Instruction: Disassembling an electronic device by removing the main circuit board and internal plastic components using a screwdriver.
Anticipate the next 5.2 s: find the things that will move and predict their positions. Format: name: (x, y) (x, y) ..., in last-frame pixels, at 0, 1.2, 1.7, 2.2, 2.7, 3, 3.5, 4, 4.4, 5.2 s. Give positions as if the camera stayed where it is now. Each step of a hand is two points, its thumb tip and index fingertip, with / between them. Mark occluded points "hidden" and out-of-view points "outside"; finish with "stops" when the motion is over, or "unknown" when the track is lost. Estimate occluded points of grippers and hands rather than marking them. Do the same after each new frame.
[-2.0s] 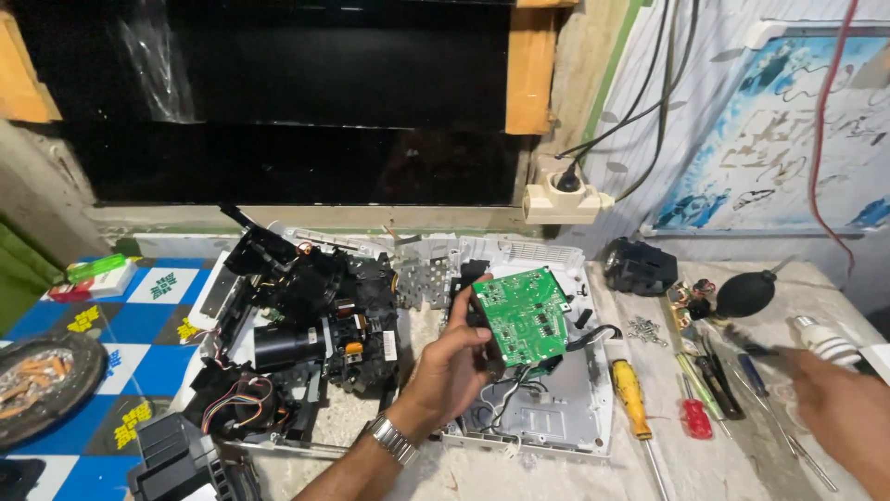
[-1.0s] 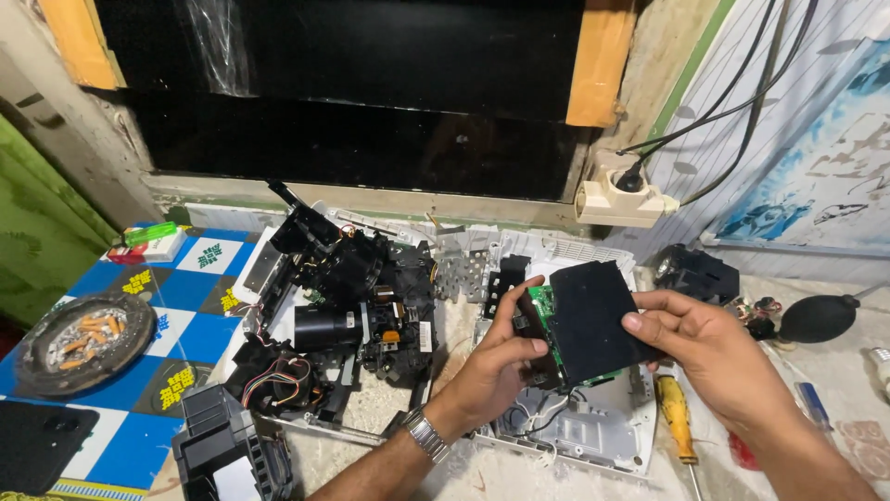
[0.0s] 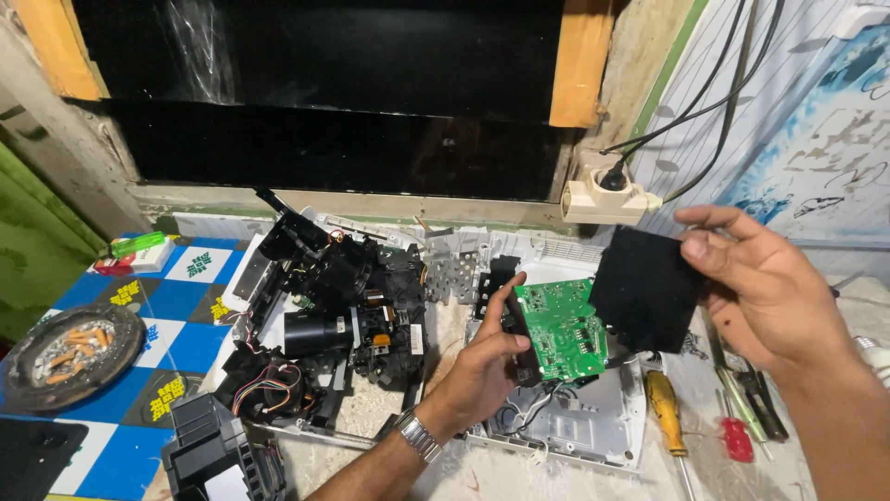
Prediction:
black plastic cover sheet: (648, 291) (562, 328) (558, 322) (562, 328) (565, 326) (572, 327) (573, 330) (576, 333) (581, 335) (562, 343)
left hand: (527, 344)/(523, 276) (526, 334)/(524, 287) (518, 336)/(523, 290) (514, 330)/(526, 284) (522, 333)/(522, 273) (530, 338)/(525, 273) (532, 338)/(526, 274) (534, 341)/(535, 282) (534, 335)/(543, 286) (541, 327)/(535, 296)
right hand: (687, 247)/(677, 220) (493, 289)/(511, 264) (570, 382)/(523, 277) (571, 393)/(531, 277) (574, 393)/(537, 277) (580, 396)/(545, 280) (583, 395)/(546, 279) (583, 397)/(545, 282) (588, 403)/(551, 286) (578, 410)/(536, 290)

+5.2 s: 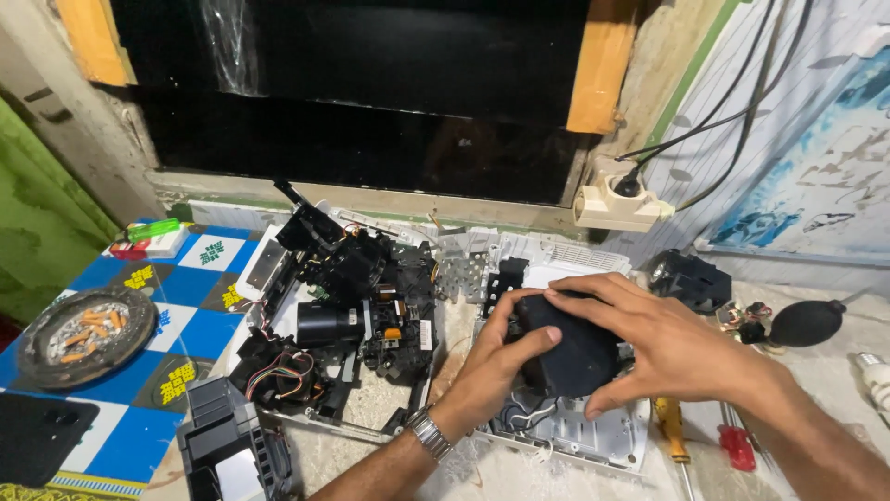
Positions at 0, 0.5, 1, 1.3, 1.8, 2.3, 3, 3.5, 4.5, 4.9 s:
green circuit board in black housing: (563, 348) (552, 339) (544, 328) (536, 308) (534, 312) (531, 314) stops
black plastic cover sheet: (573, 345) (554, 335) (543, 324) (532, 304) (528, 307) (507, 303) (503, 305) (512, 309) (510, 305) (505, 312)
left hand: (554, 328)/(548, 297) (541, 328)/(537, 280) (532, 316)/(524, 266) (543, 308)/(494, 277) (534, 314)/(527, 284) (511, 302)/(520, 294) (507, 305)/(512, 288) (522, 300)/(515, 295) (521, 308)/(514, 293) (515, 315)/(512, 288)
right hand: (586, 411)/(549, 292) (610, 319)/(590, 293) (588, 318)/(588, 289) (575, 299)/(577, 278) (572, 298)/(576, 291) (575, 345)/(573, 355) (558, 346)/(581, 379) (561, 348)/(566, 368) (563, 342)/(563, 353) (566, 348)/(570, 360)

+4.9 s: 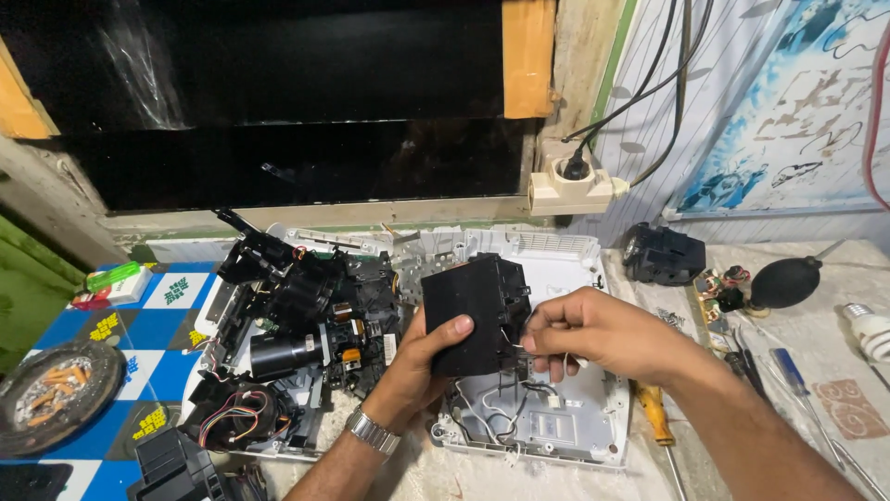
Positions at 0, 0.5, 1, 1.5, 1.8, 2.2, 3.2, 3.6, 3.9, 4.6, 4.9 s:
black plastic cover sheet: (462, 317) (463, 319) (463, 321) (462, 323) (462, 323) (461, 318) (461, 314) (460, 311) (457, 307) (487, 326) (493, 329)
left hand: (467, 321)/(470, 289) (469, 324)/(470, 283) (469, 327)/(467, 276) (468, 324)/(461, 273) (466, 326)/(464, 274) (464, 322)/(470, 296) (467, 312)/(474, 289) (467, 313)/(472, 287) (465, 310)/(471, 288) (496, 337)/(466, 264) (501, 342)/(461, 255)
right hand: (522, 349)/(528, 361) (520, 351)/(535, 359) (520, 350)/(531, 361) (522, 352)/(533, 361) (518, 356)/(538, 372) (524, 328)/(530, 345) (518, 335)/(529, 351) (517, 334)/(531, 350) (519, 321)/(527, 324) (520, 327)/(512, 277) (528, 329)/(523, 259)

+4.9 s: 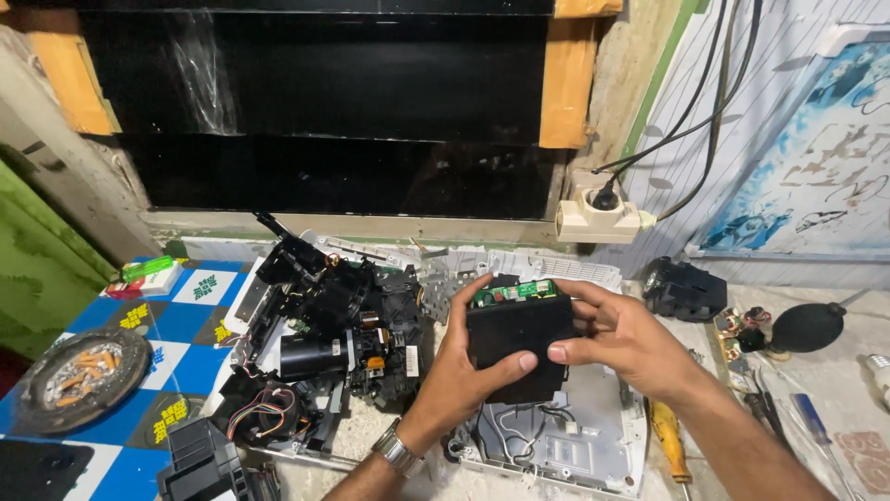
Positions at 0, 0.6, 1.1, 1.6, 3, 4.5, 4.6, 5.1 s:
green circuit board in black housing: (517, 334) (529, 327) (580, 300) (604, 292) (554, 331) (556, 341) stops
black plastic cover sheet: (519, 348) (531, 323) (582, 297) (607, 287) (558, 326) stops
yellow-handled screwdriver: (681, 475) (681, 475) (681, 475) (681, 475) (681, 475) (681, 475) (681, 475) (708, 468)
left hand: (531, 360)/(493, 274) (524, 347)/(513, 294) (517, 333)/(512, 269) (563, 332)/(538, 302) (554, 335)/(540, 320) (555, 341)/(535, 322) (556, 344)/(531, 320) (554, 348)/(510, 317)
right hand: (554, 351)/(549, 283) (570, 319)/(572, 273) (622, 289)/(603, 252) (638, 276)/(624, 265) (679, 345)/(676, 351) (710, 496)/(709, 492) outside outside

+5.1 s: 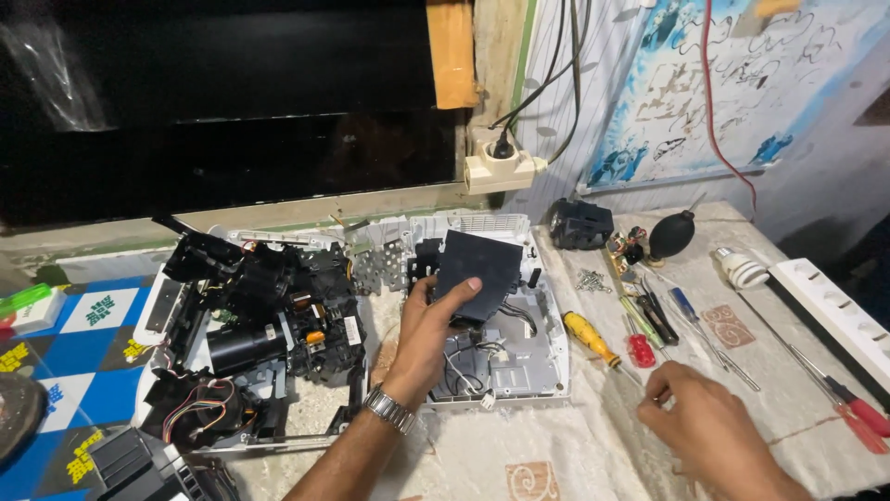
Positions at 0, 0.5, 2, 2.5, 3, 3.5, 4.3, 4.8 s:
green circuit board in black housing: (474, 281) (474, 281) (456, 272) (453, 268) (460, 268) stops
black plastic cover sheet: (477, 274) (476, 275) (457, 266) (454, 262) (461, 263) stops
yellow-handled screwdriver: (613, 360) (607, 305) (577, 273) (572, 276) (607, 265) (676, 271) (594, 236) (553, 230)
small metal screw: hidden hidden hidden (581, 196) (659, 147) (581, 180) (506, 264) (498, 262)
left hand: (475, 285)/(435, 273) (473, 283)/(439, 273) (450, 266)/(457, 268) (449, 270)/(418, 276) (467, 284)/(429, 260) (469, 279)/(421, 261) (472, 281)/(425, 263) (469, 279)/(430, 265)
right hand: (647, 408)/(652, 405) (666, 263)/(669, 266) (597, 198)/(596, 199) (577, 246)/(587, 234) (624, 242)/(613, 222) (624, 234)/(617, 218) (554, 251)/(544, 259) (532, 255)/(517, 253)

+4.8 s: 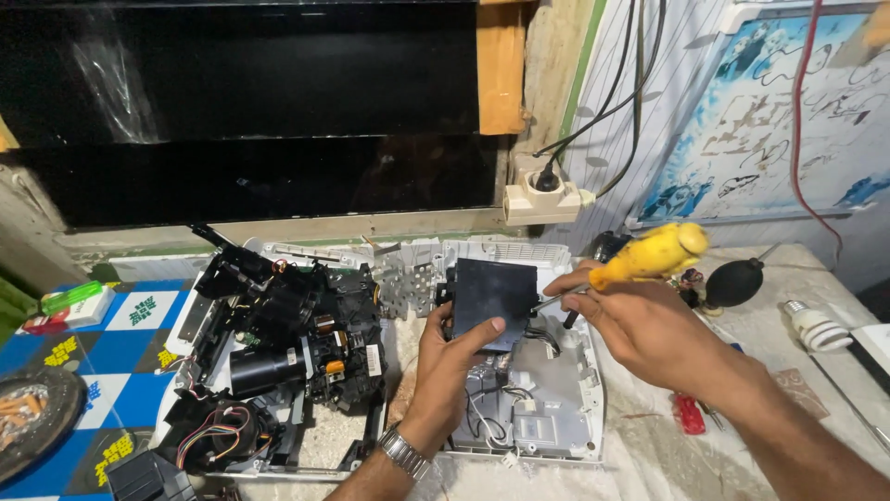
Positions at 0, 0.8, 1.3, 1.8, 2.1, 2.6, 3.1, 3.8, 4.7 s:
green circuit board in black housing: (494, 308) (504, 316) (502, 316) (497, 315) (498, 311) (494, 311) (500, 317) (463, 300) (457, 310)
black plastic cover sheet: (494, 303) (505, 310) (504, 309) (501, 309) (500, 306) (496, 304) (502, 309) (463, 292) (458, 302)
yellow-handled screwdriver: (598, 278) (551, 230) (570, 256) (575, 254) (556, 267) (560, 272) (562, 235) (594, 203) (560, 245)
small metal screw: (534, 308) hidden hidden hidden hidden hidden hidden (512, 275) (501, 304)
left hand: (500, 324)/(460, 299) (510, 326)/(486, 307) (506, 323)/(487, 313) (503, 322)/(490, 311) (504, 321)/(489, 310) (501, 321)/(486, 310) (505, 324)/(484, 312) (467, 305)/(418, 304) (462, 317)/(422, 310)
right hand: (572, 306)/(555, 298) (542, 274)/(549, 273) (543, 294)/(577, 297) (553, 297)/(540, 292) (535, 307)/(553, 305) (540, 311)/(535, 296) (534, 292)/(537, 293) (574, 200)/(559, 206) (558, 228)/(601, 155)

